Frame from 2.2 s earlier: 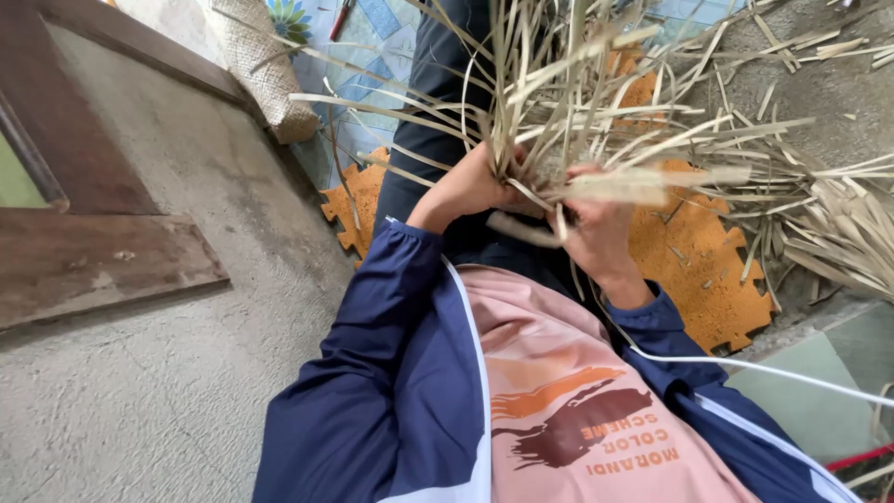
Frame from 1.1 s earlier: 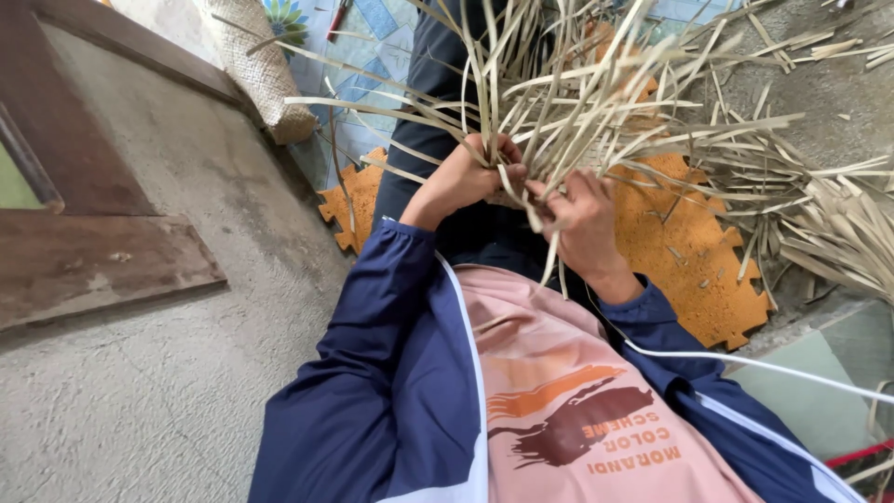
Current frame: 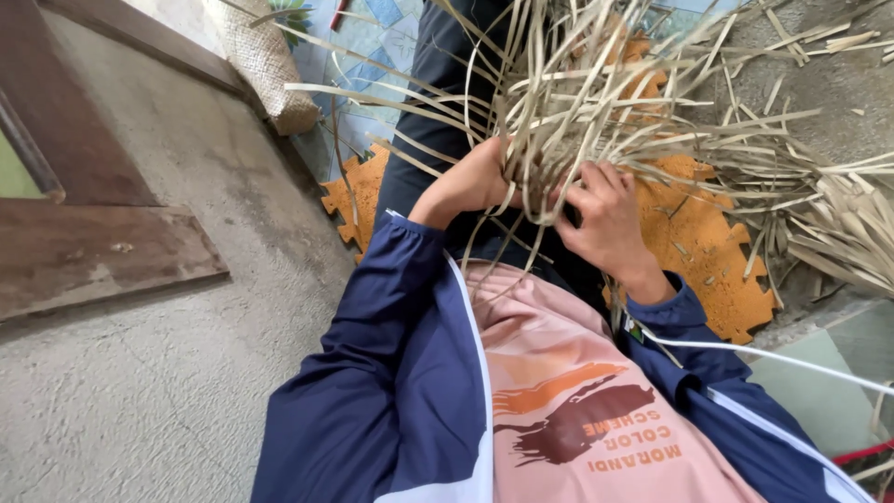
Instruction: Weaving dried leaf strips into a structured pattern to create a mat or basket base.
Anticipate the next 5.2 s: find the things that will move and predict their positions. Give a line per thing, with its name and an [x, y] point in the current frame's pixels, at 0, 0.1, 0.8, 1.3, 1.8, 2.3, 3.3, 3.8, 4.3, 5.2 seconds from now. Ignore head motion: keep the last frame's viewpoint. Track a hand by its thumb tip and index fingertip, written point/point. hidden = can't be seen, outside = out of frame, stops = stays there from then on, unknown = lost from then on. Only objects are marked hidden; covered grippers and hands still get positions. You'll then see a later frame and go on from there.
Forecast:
partly woven dried leaf mat: [573, 140] [575, 137] [581, 140] [579, 138] [585, 133] [592, 134] [583, 138] stops
left hand: [547, 208]/[542, 173] [525, 205]/[528, 171] [526, 164]/[539, 154] [540, 199]/[540, 174] [548, 194]/[546, 180] [558, 193]/[550, 185] [547, 157]/[550, 171] [547, 189]/[543, 183] [536, 194]/[532, 178] [525, 171]/[519, 170]
right hand: [551, 208]/[555, 198] [561, 218]/[562, 216] [717, 254]/[651, 206] [778, 163]/[663, 228] [578, 211]/[573, 208] [571, 198]/[578, 188] [559, 197]/[566, 182] [547, 196]/[557, 172] [539, 197]/[550, 181] [541, 192]/[540, 176]

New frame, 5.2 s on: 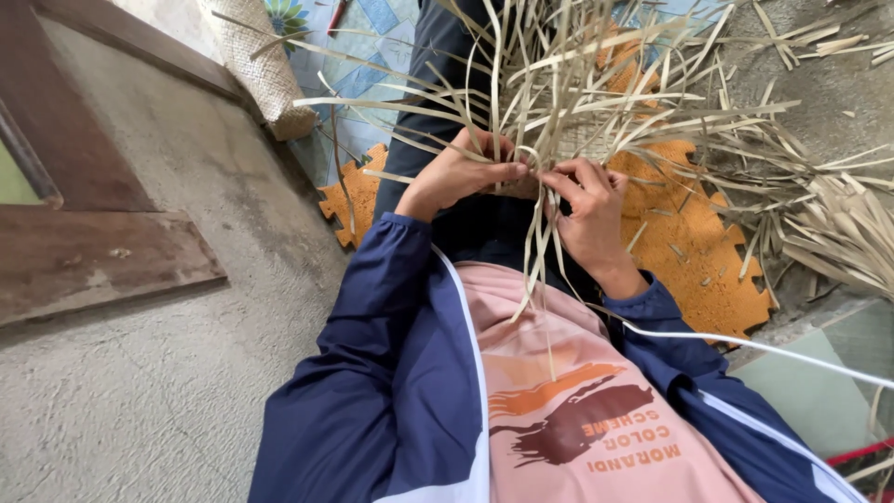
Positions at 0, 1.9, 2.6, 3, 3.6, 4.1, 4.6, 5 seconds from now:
left hand: [521, 172]/[516, 171] [531, 157]/[529, 170] [551, 200]/[540, 183] [554, 188]/[547, 182] [540, 205]/[542, 178] [524, 195]/[525, 187] [525, 167]/[509, 183] [523, 145]/[517, 169]

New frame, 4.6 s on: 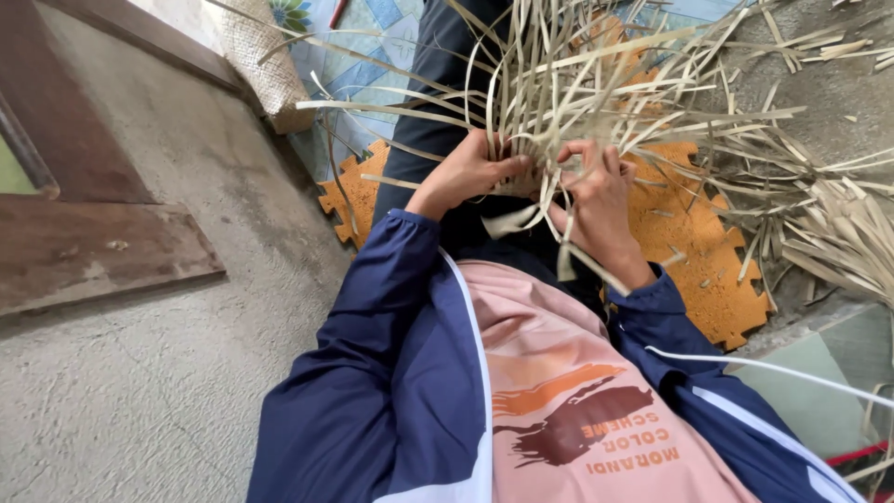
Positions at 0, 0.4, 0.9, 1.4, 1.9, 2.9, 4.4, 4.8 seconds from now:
partly woven dried leaf mat: [578, 129] [576, 127] [573, 122] [574, 128] [577, 130] [580, 133] [589, 125] [604, 134]
left hand: [528, 163]/[512, 178] [527, 141]/[519, 165] [527, 142]/[523, 166] [527, 180]/[532, 160] [544, 185]/[549, 141] [547, 205]/[544, 118] [556, 111]/[545, 163] [536, 158]/[540, 155]
right hand: [542, 194]/[555, 191] [540, 184]/[544, 174] [531, 201]/[539, 194] [523, 226]/[538, 197] [518, 242]/[512, 167] [630, 139]/[637, 141] [541, 195]/[571, 176] [571, 224]/[576, 196]

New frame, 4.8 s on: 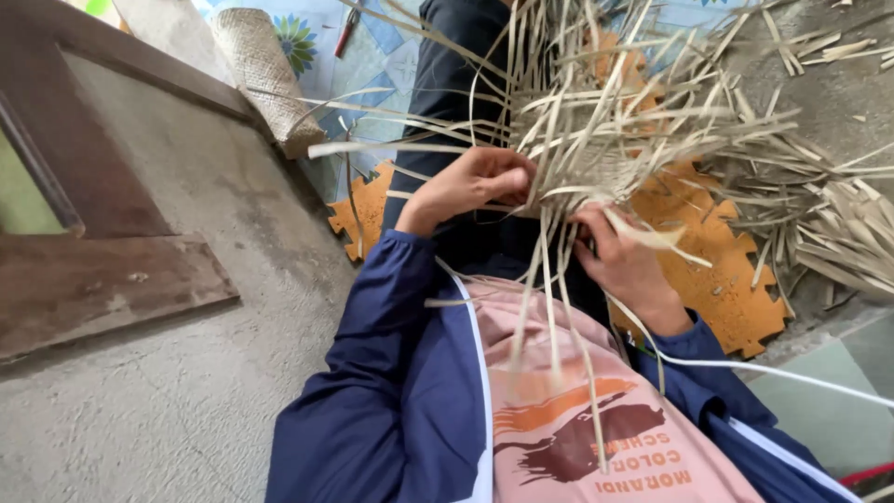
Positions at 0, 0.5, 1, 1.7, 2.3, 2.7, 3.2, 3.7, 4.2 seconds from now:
partly woven dried leaf mat: [594, 154] [582, 152] [584, 147] [582, 159] [566, 149] [564, 141] [561, 135] stops
left hand: [528, 179]/[533, 176] [530, 218]/[512, 205] [566, 218]/[537, 200] [560, 191]/[544, 195] [525, 206]/[515, 190] [530, 208]/[524, 189] [509, 206]/[504, 182] [518, 206]/[511, 185] [520, 203]/[508, 184]
right hand: [568, 240]/[570, 214] [553, 193]/[559, 190] [566, 207]/[586, 190] [553, 226]/[565, 214] [536, 216]/[542, 203] [537, 208]/[545, 204] [530, 204]/[537, 203] [531, 201]/[538, 190] [523, 211]/[526, 191]

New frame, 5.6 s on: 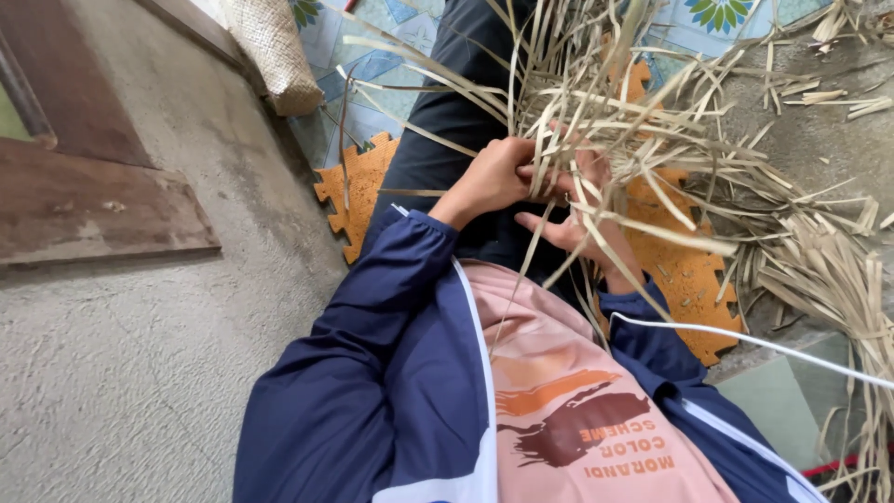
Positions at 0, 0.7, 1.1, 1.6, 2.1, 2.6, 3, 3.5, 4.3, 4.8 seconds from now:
partly woven dried leaf mat: [590, 129] [586, 138] [588, 140] [596, 150] [598, 159] [606, 168] [608, 167] [601, 158] stops
left hand: [535, 186]/[543, 173] [556, 150]/[563, 138] [547, 128]/[555, 158] [552, 146]/[556, 171] [558, 190]/[551, 176] [545, 197]/[538, 195] [533, 210]/[543, 194] [554, 202]/[541, 192] [570, 186]/[547, 187] [557, 216]/[549, 194]
right hand: [511, 219]/[518, 166] [545, 210]/[547, 216] [634, 276]/[629, 294] [661, 396]/[649, 395] [667, 315]/[671, 312] [611, 257]/[607, 256] [691, 304]/[670, 282] [589, 208]/[590, 202] [581, 223]/[591, 213] [564, 223]/[572, 216]

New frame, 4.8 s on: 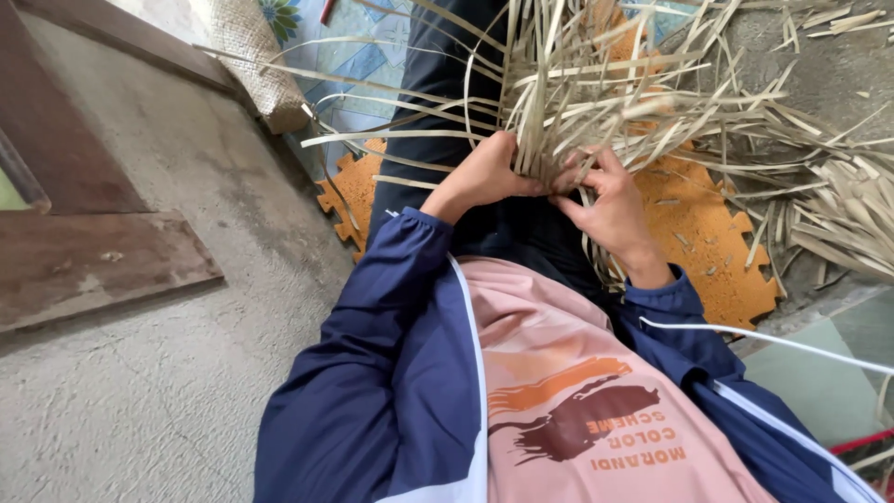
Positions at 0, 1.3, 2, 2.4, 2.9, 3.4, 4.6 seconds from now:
partly woven dried leaf mat: [576, 123] [555, 120] [559, 118] [565, 114] [570, 118] [569, 124] [575, 130]
left hand: [542, 193]/[532, 170] [502, 193]/[506, 166] [521, 188]/[512, 170] [544, 183]/[530, 163] [546, 169]/[541, 149] [541, 107]/[538, 134] [543, 116]/[535, 150]
right hand: [550, 199]/[556, 190] [530, 199]/[536, 180] [524, 190]/[533, 182] [505, 199]/[532, 136] [504, 213]/[511, 200] [510, 272]/[508, 273] [639, 301]/[622, 290]

